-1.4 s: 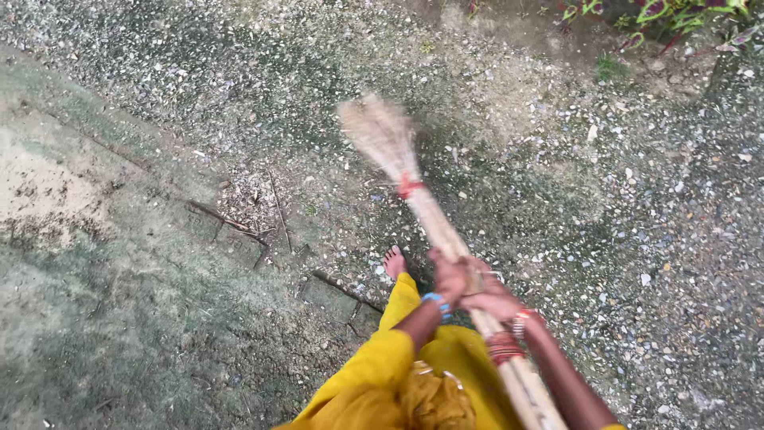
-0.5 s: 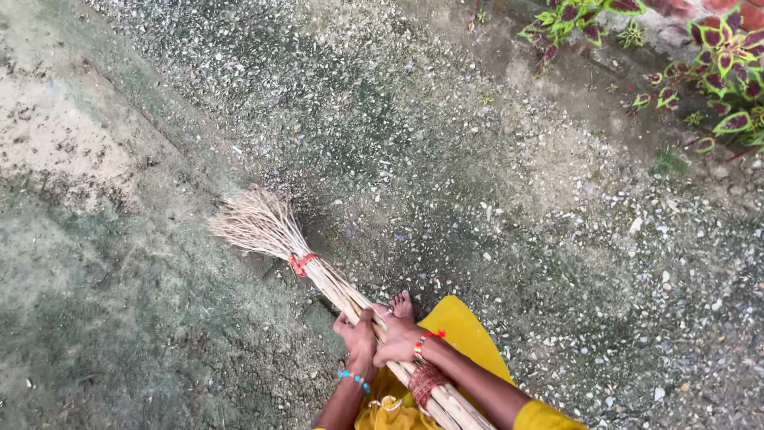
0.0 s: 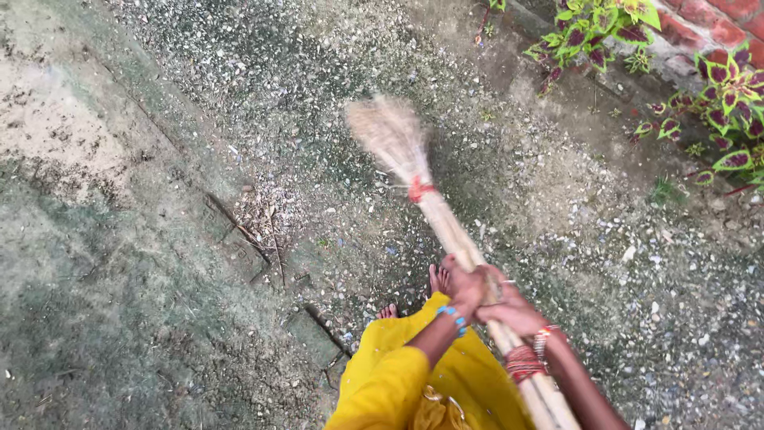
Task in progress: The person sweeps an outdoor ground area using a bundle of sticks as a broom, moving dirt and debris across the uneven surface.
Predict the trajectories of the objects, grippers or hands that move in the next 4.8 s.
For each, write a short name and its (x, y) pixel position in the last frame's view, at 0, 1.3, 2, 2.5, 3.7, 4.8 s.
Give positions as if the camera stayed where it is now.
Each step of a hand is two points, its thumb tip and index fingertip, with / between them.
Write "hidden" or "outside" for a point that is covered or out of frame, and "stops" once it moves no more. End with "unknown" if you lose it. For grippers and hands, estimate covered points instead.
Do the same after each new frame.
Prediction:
stick broom tied with red string: (444, 225) (411, 180) (339, 215) (343, 194) (371, 209) (383, 185)
left hand: (478, 268)/(450, 254) (458, 203)/(430, 205) (386, 223)/(361, 236) (379, 211)/(359, 217) (409, 220)/(388, 228) (425, 198)/(397, 207)
right hand: (479, 313)/(484, 268) (472, 237)/(460, 201) (407, 259)/(385, 210) (383, 238)/(373, 200) (425, 244)/(407, 210) (444, 224)/(421, 191)

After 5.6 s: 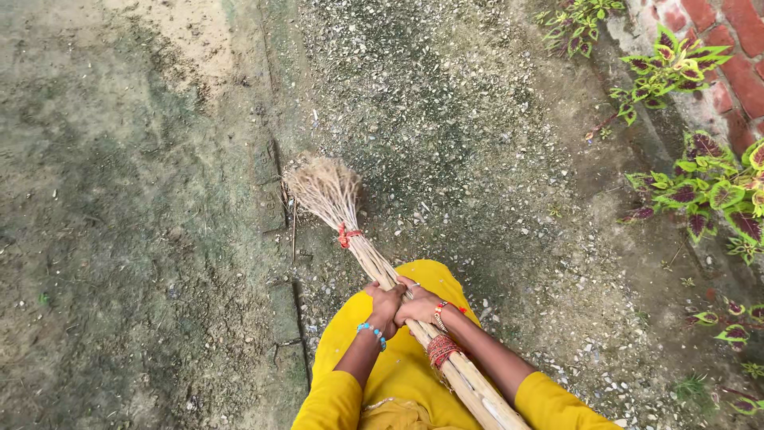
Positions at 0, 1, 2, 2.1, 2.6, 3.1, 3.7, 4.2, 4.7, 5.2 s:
stick broom tied with red string: (370, 259) (488, 213) (447, 191) (447, 183) (362, 236) (403, 194) (461, 158) (464, 182) (441, 179) (471, 127)
left hand: (402, 286)/(380, 281) (521, 250)/(492, 234) (480, 225)/(453, 218) (477, 216)/(455, 208) (396, 259)/(376, 259) (430, 217)/(411, 217) (496, 189)/(468, 188) (491, 207)/(467, 207) (475, 205)/(446, 209) (504, 153)/(475, 155)
right hand: (402, 322)/(403, 278) (510, 284)/(519, 245) (472, 261)/(478, 215) (472, 251)/(478, 209) (399, 295)/(398, 246) (429, 256)/(432, 236) (512, 218)/(500, 174) (503, 233)/(498, 235) (505, 224)/(482, 182) (520, 170)/(513, 140)

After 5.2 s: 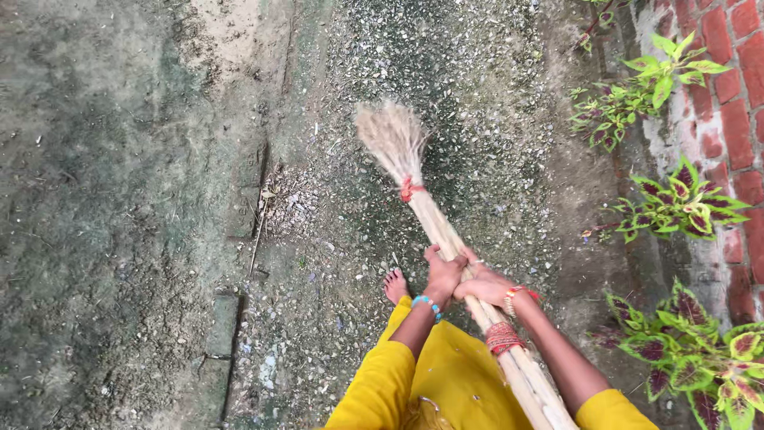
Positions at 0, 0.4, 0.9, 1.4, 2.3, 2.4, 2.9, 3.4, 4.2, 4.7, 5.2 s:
stick broom tied with red string: (434, 222) (370, 242) (389, 179) (360, 198) (384, 179) (378, 179) (358, 269) (375, 205) (348, 127) (346, 132) (354, 196)
left hand: (462, 259)/(435, 247) (405, 273)/(382, 268) (418, 201)/(399, 199) (408, 221)/(386, 223) (428, 189)/(412, 201) (421, 192)/(405, 204) (394, 260)/(380, 269) (428, 213)/(399, 226) (384, 135)/(369, 147) (405, 135)/(384, 149) (394, 196)/(374, 210)
right hand: (462, 295)/(473, 252) (411, 311)/(405, 257) (421, 231)/(420, 192) (415, 254)/(401, 201) (461, 210)/(423, 170) (455, 211)/(415, 172) (428, 284)/(393, 249) (465, 234)/(425, 197) (395, 153)/(376, 119) (428, 153)/(396, 119) (422, 207)/(387, 179)

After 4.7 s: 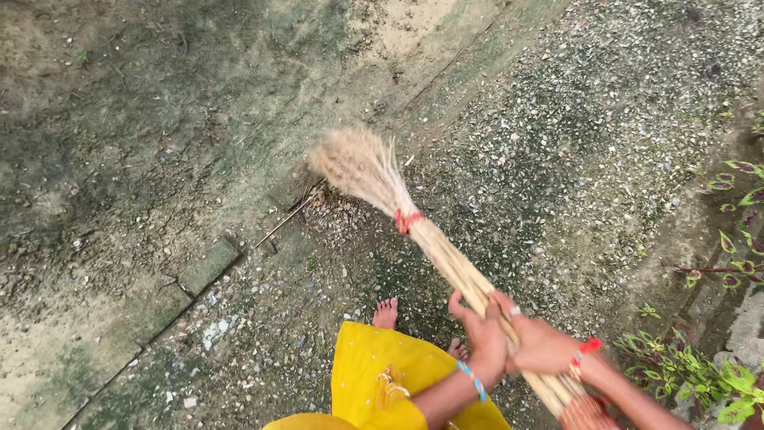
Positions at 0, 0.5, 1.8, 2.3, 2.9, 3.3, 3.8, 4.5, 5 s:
stick broom tied with red string: (444, 257) (403, 293) (415, 358) (445, 344) (649, 376) (582, 319) (567, 291) (559, 245) (627, 215)
left hand: (493, 303)/(464, 292) (435, 313)/(408, 309) (453, 371)/(422, 366) (482, 380)/(446, 355) outside/(651, 402) (594, 357)/(564, 327) (587, 329)/(550, 306) (581, 279)/(550, 270) (624, 233)/(608, 242)
right hand: (507, 366)/(498, 291) (456, 371)/(443, 308) outside/(456, 373) outside/(483, 377) outside (603, 393)/(596, 355) (611, 383)/(601, 327) (621, 324)/(603, 267) (695, 299)/(680, 239)

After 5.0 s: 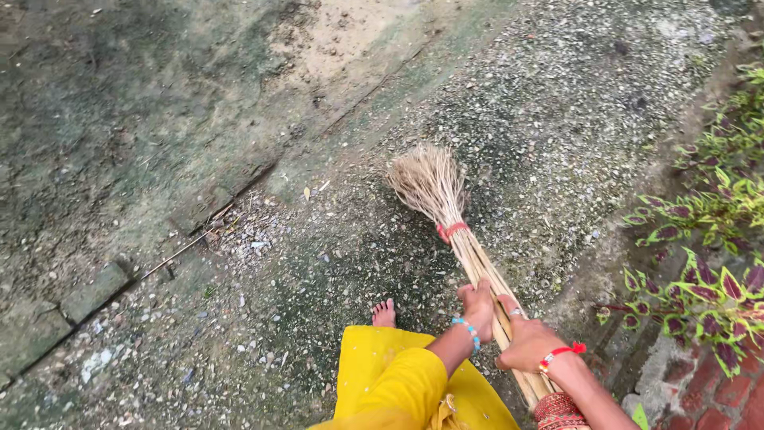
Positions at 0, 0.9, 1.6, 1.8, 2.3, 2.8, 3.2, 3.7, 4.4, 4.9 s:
stick broom tied with red string: (474, 262) (432, 248) (417, 210) (365, 250) (403, 223) (355, 277) (372, 242) (444, 160) (409, 164) (402, 88)
left hand: (484, 278)/(475, 285) (443, 262)/(443, 267) (437, 217)/(420, 222) (387, 259)/(376, 263) (433, 231)/(410, 236) (380, 285)/(362, 294) (401, 252)/(379, 259) (471, 172)/(443, 179) (443, 178)/(414, 190) (439, 107)/(411, 110)
right hand: (499, 364)/(502, 294) (479, 327)/(477, 275) (455, 273)/(438, 225) (425, 310)/(406, 277) (468, 295)/(443, 244) (423, 348)/(402, 284) (440, 314)/(425, 253) (496, 214)/(484, 176) (493, 211)/(459, 173) (451, 135)/(441, 107)

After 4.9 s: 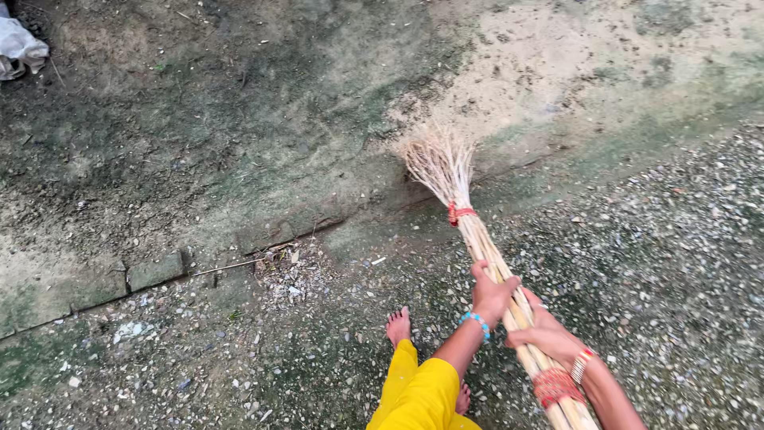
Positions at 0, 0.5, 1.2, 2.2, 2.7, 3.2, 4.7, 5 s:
stick broom tied with red string: (481, 246) (335, 313) (359, 374) (331, 409) outside outside outside (263, 425)
left hand: (516, 281)/(485, 264) (369, 324)/(341, 329) (412, 378)/(373, 371) outside/(360, 402) outside outside outside outside/(301, 429)
right hand: (508, 341)/(514, 291) (389, 394)/(381, 326) outside/(416, 397) outside outside outside outside outside

